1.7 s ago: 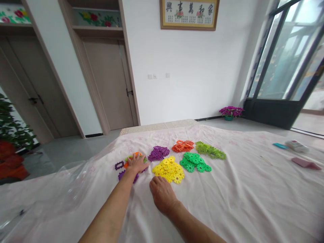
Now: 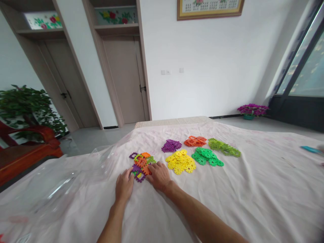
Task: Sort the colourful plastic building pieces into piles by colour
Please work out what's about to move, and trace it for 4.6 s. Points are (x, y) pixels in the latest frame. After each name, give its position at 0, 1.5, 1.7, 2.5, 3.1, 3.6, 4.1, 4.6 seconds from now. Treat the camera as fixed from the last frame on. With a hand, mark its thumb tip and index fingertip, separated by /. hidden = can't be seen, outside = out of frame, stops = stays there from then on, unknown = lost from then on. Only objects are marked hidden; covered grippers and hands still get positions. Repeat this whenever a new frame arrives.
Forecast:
purple lattice square piece: hidden (152, 169) (152, 169) (152, 169) (152, 169) (151, 167) (159, 161) (164, 153)

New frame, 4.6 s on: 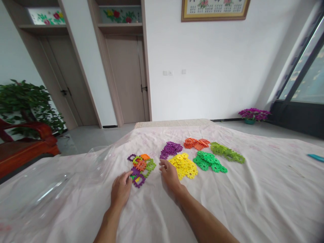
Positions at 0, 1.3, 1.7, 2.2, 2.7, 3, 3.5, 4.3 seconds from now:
olive green square frame piece: (151, 164) (151, 166) (155, 168) (187, 152) hidden hidden hidden hidden
olive green square frame piece: hidden hidden hidden (152, 171) (152, 171) (152, 171) (150, 170) (176, 152)
right hand: (162, 168)/(159, 161) (151, 175)/(153, 177) (160, 163)/(159, 169) (189, 152)/(190, 152) (211, 153)/(215, 151) (182, 159)/(178, 155) (151, 177)/(150, 174) (181, 151)/(180, 156)

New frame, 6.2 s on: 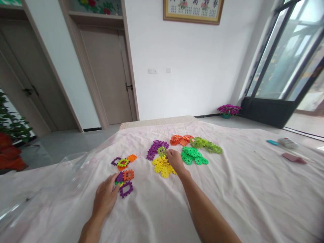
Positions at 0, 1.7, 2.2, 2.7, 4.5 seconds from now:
red-orange lattice square piece: (128, 175) (145, 161) (170, 136) (162, 138) hidden
left hand: (117, 183)/(118, 173) (121, 184)/(125, 176) stops
right hand: (166, 150)/(166, 158) (150, 160)/(147, 161) (183, 143)/(180, 140) (202, 147)/(195, 145) (161, 142)/(162, 138)

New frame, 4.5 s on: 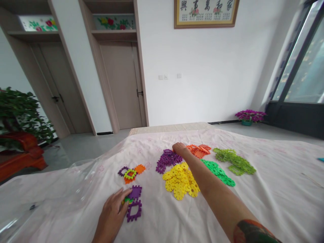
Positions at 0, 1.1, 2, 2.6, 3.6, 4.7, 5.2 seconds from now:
purple solid square piece: (136, 192) (136, 192) (136, 192) (136, 192) (136, 192) (158, 165) (165, 161)
left hand: (127, 200)/(131, 190) (127, 200)/(131, 190) (127, 200)/(131, 190) (127, 200)/(131, 190) (126, 202)/(131, 190) (121, 198)/(126, 191) (121, 197)/(125, 187)

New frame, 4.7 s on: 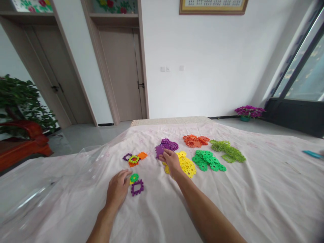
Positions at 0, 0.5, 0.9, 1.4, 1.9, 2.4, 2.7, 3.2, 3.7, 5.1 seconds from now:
purple solid square piece: (160, 151) (167, 147) (167, 147) (167, 147) (167, 147) (167, 147) hidden hidden hidden hidden
purple square frame piece: (137, 188) (137, 188) (139, 182) (161, 153) hidden hidden hidden hidden hidden hidden
green flower-shaped disc: (134, 178) (134, 178) (134, 178) (134, 178) (132, 178) (139, 176) (173, 152) hidden hidden hidden
left hand: (127, 178)/(131, 172) (128, 177)/(130, 170) (127, 177)/(131, 171) (126, 177)/(131, 171) (126, 177)/(130, 171) (126, 177)/(130, 171) (126, 178)/(131, 171) (125, 177)/(130, 171) (120, 179)/(126, 170) (139, 160)/(137, 154)
right hand: (162, 152)/(161, 152) (146, 178)/(145, 170) (142, 182)/(140, 183) (157, 156)/(159, 157) (134, 185)/(132, 174) (142, 173)/(143, 177) (176, 151)/(174, 154) (182, 150)/(179, 148) (130, 188)/(132, 178) (155, 168)/(151, 164)

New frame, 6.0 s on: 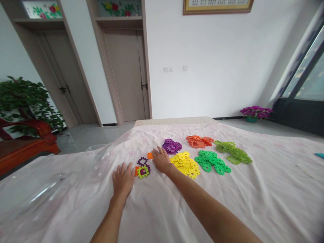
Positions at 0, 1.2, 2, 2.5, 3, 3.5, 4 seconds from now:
bright orange solid square piece: (151, 155) (193, 140) hidden hidden hidden hidden hidden
lime toothed frame piece: (143, 172) (143, 172) (146, 167) (216, 148) hidden hidden hidden
magenta-purple square frame piece: (145, 171) (145, 171) (145, 171) (145, 171) (145, 171) (145, 170) (154, 159)
right hand: (153, 160)/(152, 153) (181, 147)/(178, 144) (149, 169)/(147, 170) (218, 146)/(218, 147) (212, 152)/(209, 146) (147, 176)/(145, 169) (156, 159)/(155, 162)

